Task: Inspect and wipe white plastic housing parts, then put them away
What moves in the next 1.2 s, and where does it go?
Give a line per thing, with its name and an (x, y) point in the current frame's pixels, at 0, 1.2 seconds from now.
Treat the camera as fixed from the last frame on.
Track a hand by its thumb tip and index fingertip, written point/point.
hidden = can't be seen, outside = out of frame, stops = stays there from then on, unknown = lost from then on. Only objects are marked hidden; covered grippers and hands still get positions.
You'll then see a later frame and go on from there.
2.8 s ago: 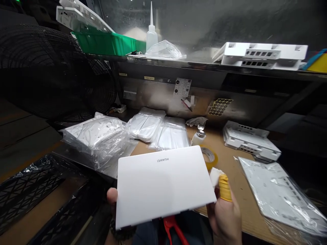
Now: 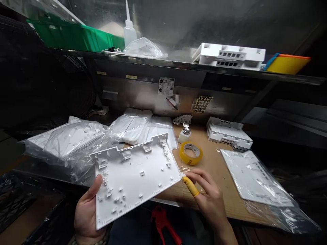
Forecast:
small white wipe: (183, 176) (195, 155)
right hand: (194, 180)/(187, 176) (199, 163)/(196, 156)

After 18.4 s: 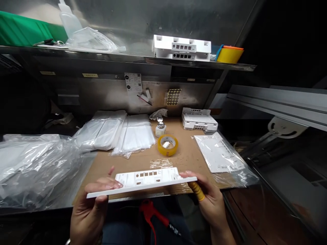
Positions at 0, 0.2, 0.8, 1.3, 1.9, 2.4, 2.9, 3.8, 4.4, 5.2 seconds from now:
white plastic housing cover: (144, 184) (145, 184) (132, 182) (130, 172) (133, 175) (134, 176) (133, 175) (128, 174) (123, 174) (114, 174)
small white wipe: (167, 144) (167, 144) (167, 144) (164, 140) (139, 168) (134, 177) (147, 157) (150, 181) (114, 221) (155, 174)
left hand: (103, 193)/(110, 192) (103, 193)/(110, 193) (110, 191)/(110, 186) (128, 188)/(128, 178) (132, 193)/(132, 183) (132, 192)/(134, 182) (131, 190)/(132, 182) (103, 167)/(126, 151) (101, 165)/(124, 150) (71, 172)/(99, 158)
right hand: (188, 183)/(186, 174) (188, 184)/(186, 176) (174, 159)/(167, 156) (166, 141)/(163, 141) (144, 170)/(139, 169) (142, 175)/(137, 173) (151, 158)/(148, 158) (152, 192)/(152, 178) (123, 220)/(113, 219) (162, 178)/(155, 175)

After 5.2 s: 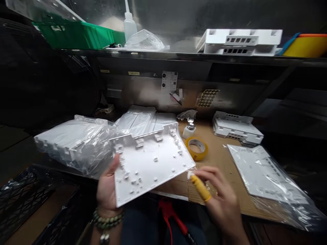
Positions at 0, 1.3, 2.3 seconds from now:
white plastic housing cover: (151, 163) (155, 187) (181, 169)
small white wipe: (190, 175) (194, 153) (192, 152)
left hand: (119, 152)/(140, 146) (119, 173)/(127, 159) (183, 163)/(179, 149)
right hand: (199, 182)/(192, 176) (207, 158)/(201, 152) (202, 158)/(203, 152)

